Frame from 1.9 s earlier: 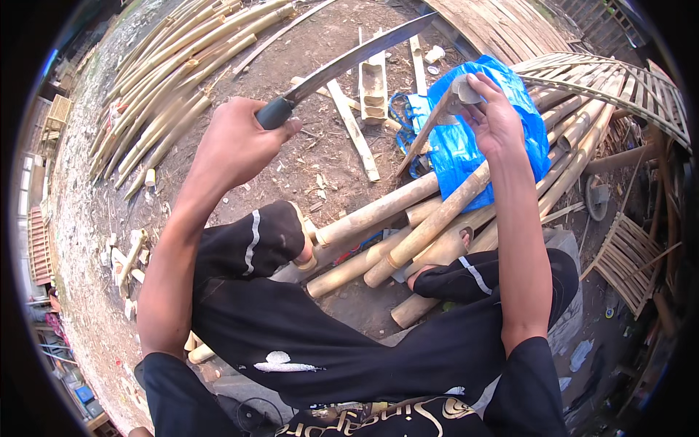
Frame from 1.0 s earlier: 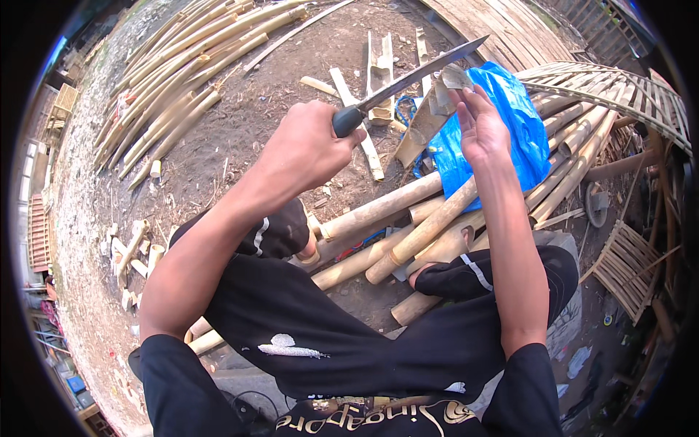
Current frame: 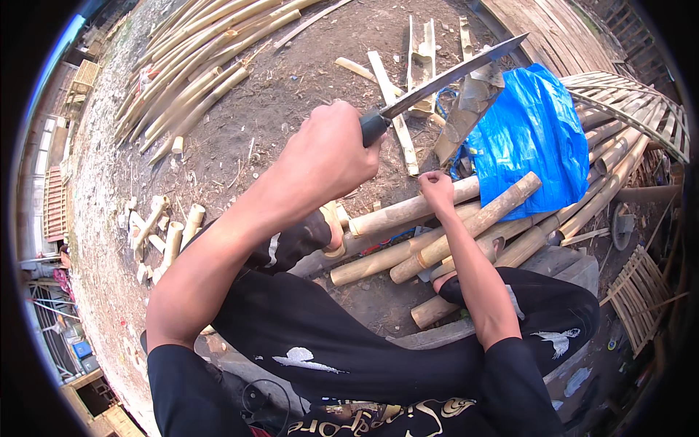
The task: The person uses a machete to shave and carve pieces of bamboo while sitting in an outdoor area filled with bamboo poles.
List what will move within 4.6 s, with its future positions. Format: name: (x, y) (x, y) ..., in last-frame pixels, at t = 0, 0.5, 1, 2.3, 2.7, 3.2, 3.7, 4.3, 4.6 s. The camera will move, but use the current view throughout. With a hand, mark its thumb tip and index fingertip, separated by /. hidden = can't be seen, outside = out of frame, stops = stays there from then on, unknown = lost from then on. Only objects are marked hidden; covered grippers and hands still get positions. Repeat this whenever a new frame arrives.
machete with dark handle: (431, 86) (451, 95) (479, 87) (459, 137) (450, 107) (445, 66) (436, 73) (451, 85) (421, 99)
thick round bamboo tube: (470, 228) (473, 232) (482, 239) hidden hidden (597, 142) (552, 133) (668, 164) (554, 166)
split bamboo half with inner nodes: (465, 115) (483, 123) (495, 134) (473, 145) (475, 136) (480, 122) (477, 126) (485, 129) (472, 127)
left hand: (379, 130)/(351, 145) (404, 130)/(369, 137) (415, 123)/(391, 122) (398, 184)/(384, 180) (382, 149)/(367, 143) (352, 89)/(346, 84) (363, 88)/(359, 82) (374, 105)/(369, 104) (349, 109)/(346, 101)
right hand: (423, 174)/(426, 175) (401, 254)/(415, 272) (423, 258)/(423, 263) (652, 192)/(660, 186) (644, 195)/(646, 190) (573, 231)/(574, 226) (539, 223)/(542, 217) (589, 192)/(594, 190) (527, 241)/(530, 235)

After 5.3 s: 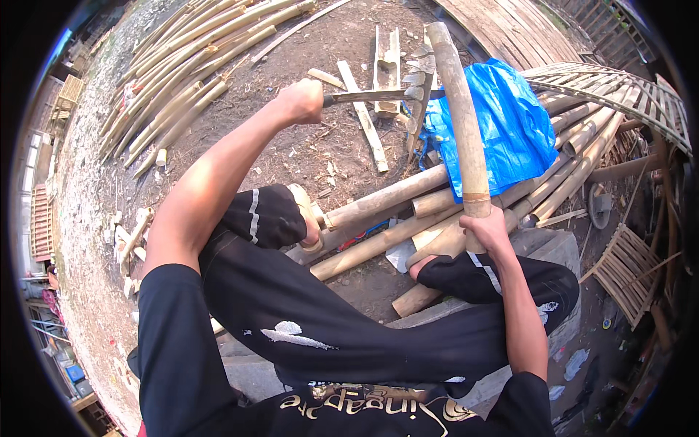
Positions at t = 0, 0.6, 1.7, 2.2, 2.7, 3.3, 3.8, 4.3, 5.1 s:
machete with dark handle: (369, 96) (383, 99) (367, 109) (373, 115) (365, 112) (389, 117) (384, 116) (377, 107) (349, 118)
thick round bamboo tube: (465, 129) (481, 127) (465, 128) hidden (449, 138) (480, 146) (474, 148) (468, 152) (458, 146)
split bamboo half with inner nodes: (418, 107) (433, 104) (415, 110) (418, 106) (411, 107) (442, 108) (437, 104) (427, 106) (404, 111)
left hand: (312, 107)/(306, 103) (336, 119)/(332, 114) (323, 127)/(321, 124) (322, 132)/(320, 130) (318, 128)/(311, 125) (354, 135)/(346, 132) (345, 135)/(340, 131) (327, 115)/(326, 113) (306, 129)/(304, 130)
right hand: (463, 220)/(467, 216) (474, 209)/(479, 207) (466, 206)/(472, 204) (634, 174)/(640, 172) (447, 209)/(452, 207) (469, 211)/(471, 213) (463, 208)/(468, 209) (457, 215)/(461, 216) (455, 214)/(458, 211)

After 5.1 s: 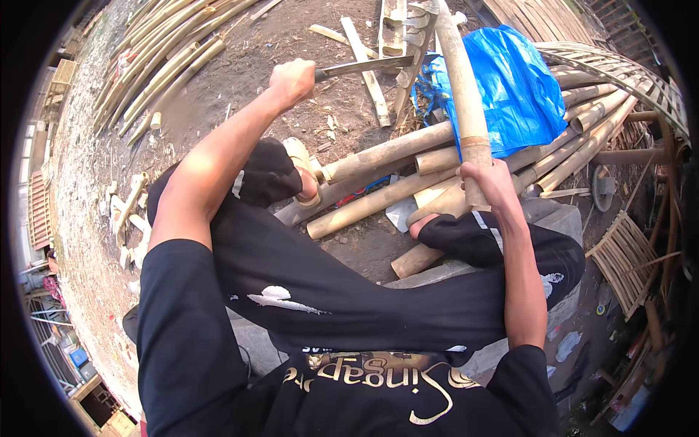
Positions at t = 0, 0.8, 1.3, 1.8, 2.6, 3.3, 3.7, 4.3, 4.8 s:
machete with dark handle: (352, 68) (353, 73) (357, 81) (346, 88) (343, 101) (354, 100) (339, 105) (375, 104) (365, 112)
thick round bamboo tube: (467, 101) (470, 72) (483, 83) (611, 50) (477, 79) (492, 80) (416, 114) (456, 125) (474, 83)
split bamboo half with inner nodes: (411, 63) (412, 62) (416, 68) (407, 69) (394, 59) (399, 65) (374, 71) (453, 93) (441, 103)
left hand: (306, 78)/(303, 80) (310, 84)/(308, 86) (313, 94)/(309, 95) (307, 102)/(304, 101) (321, 115)/(310, 111) (330, 120)/(316, 115) (316, 115)/(305, 112) (347, 113)/(339, 107) (327, 123)/(324, 121)
right hand: (461, 170)/(464, 168) (469, 160)/(475, 158) (457, 164)/(465, 162) (532, 93)/(539, 90) (452, 156)/(457, 155) (464, 146)/(470, 143) (432, 188)/(449, 184) (447, 177)/(458, 181) (460, 152)/(465, 151)

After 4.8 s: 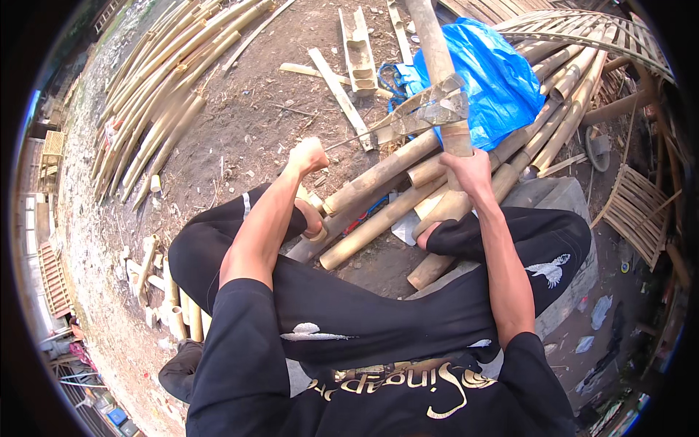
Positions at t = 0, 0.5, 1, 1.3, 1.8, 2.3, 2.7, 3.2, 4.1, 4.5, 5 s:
machete with dark handle: (349, 140) (338, 144) (348, 141) (352, 158) (349, 135) (346, 148) (300, 146) (278, 151) (258, 21) outside (286, 1)
thick round bamboo tube: (444, 85) (420, 151) (435, 113) (413, 154) (403, 147) (410, 146) (440, 142) (450, 134) stops
split bamboo half with inner nodes: (417, 114) (378, 105) (395, 86) (377, 89) (346, 94) (346, 94) (346, 94) (345, 91) (361, 71) (387, 129) (353, 58)
left hand: (316, 158)/(314, 157) (315, 162)/(313, 162) (323, 161)/(321, 158) (336, 176)/(333, 174) (342, 159)/(336, 161) (331, 171)/(323, 170) (297, 173)/(278, 175) (274, 179)/(262, 186) (239, 57)/(213, 77) (252, 11)/(214, 28) (274, 72)/(246, 94)
right hand: (444, 158)/(450, 155) (441, 197)/(455, 191) (442, 191)/(455, 184) (430, 210)/(446, 205) (421, 202)/(435, 201) (428, 196)/(441, 194) (460, 194)/(473, 194) (370, 132)/(380, 116) (368, 101)/(371, 101) (363, 142)/(382, 143) (336, 121)/(343, 125)

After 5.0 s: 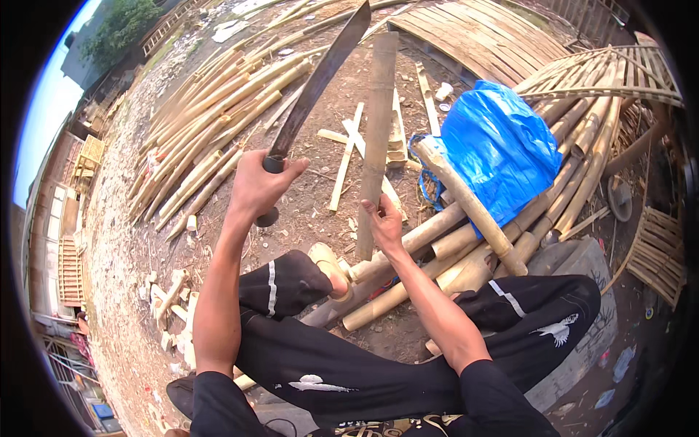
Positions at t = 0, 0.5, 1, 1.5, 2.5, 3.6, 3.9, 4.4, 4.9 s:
machete with dark handle: (308, 98) (299, 127) (320, 137) (328, 151) (332, 157) (337, 160) (335, 162) (342, 166) (350, 159)
thick round bamboo tube: (472, 205) (472, 205) (472, 205) (472, 205) (472, 205) (464, 200) (352, 242) stops
split bamboo half with inner nodes: (376, 142) (368, 151) (377, 167) (376, 177) (361, 190) (355, 198) (352, 202) (360, 203) (364, 194)
left hand: (302, 166)/(279, 184) (295, 185)/(276, 203) (309, 190)/(290, 213) (309, 199)/(296, 212) (316, 200)/(304, 215) (298, 208)/(298, 203) (293, 211)/(292, 208) (300, 215)/(287, 217) (298, 212)/(293, 212)
right hand: (361, 203)/(369, 206) (365, 210)/(369, 206) (376, 210)/(381, 208) (376, 214)/(379, 211) (354, 168)/(366, 157) (501, 266)/(517, 250) (472, 228)/(494, 178) (468, 394)/(497, 345) (528, 260)/(531, 200)

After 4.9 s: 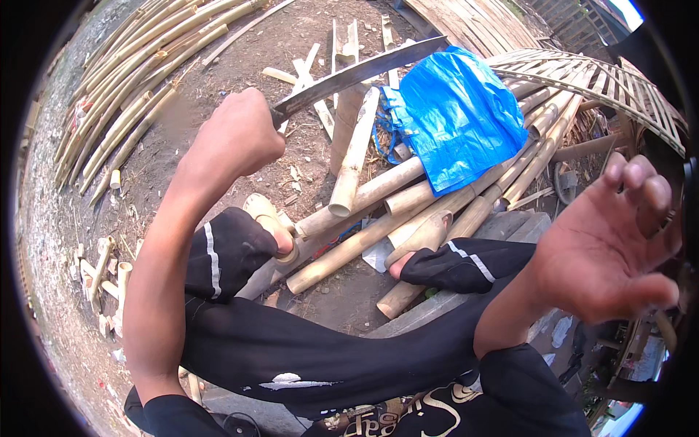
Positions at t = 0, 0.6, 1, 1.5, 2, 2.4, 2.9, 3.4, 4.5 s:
machete with dark handle: (344, 79) (363, 87) (350, 85) (316, 90) (350, 92) (324, 68) (335, 76) (302, 99) (315, 131)
thick round bamboo tube: (356, 151) (378, 154) (534, 116) (445, 85) (614, 75) hidden (532, 81) (433, 119) (391, 142)
split bamboo half with inner nodes: (344, 126) (359, 130) (347, 129) (324, 121) (332, 126) (319, 119) (326, 128) (313, 128) (333, 118)
left hand: (260, 138)/(251, 138) (275, 138)/(262, 135) (263, 137)/(257, 132) (258, 129)/(253, 128) (270, 144)/(264, 144) (252, 132)/(247, 129) (260, 127)/(258, 120) (256, 143)/(253, 135) (290, 142)/(286, 142)
right hand: (607, 227)/(607, 174) (365, 185)/(373, 189) (524, 179)/(517, 173) (469, 235)/(473, 222) (509, 212)/(524, 182) (587, 145)/(591, 116) (514, 203)/(517, 181) (454, 220)/(457, 212) (416, 228)/(426, 219)

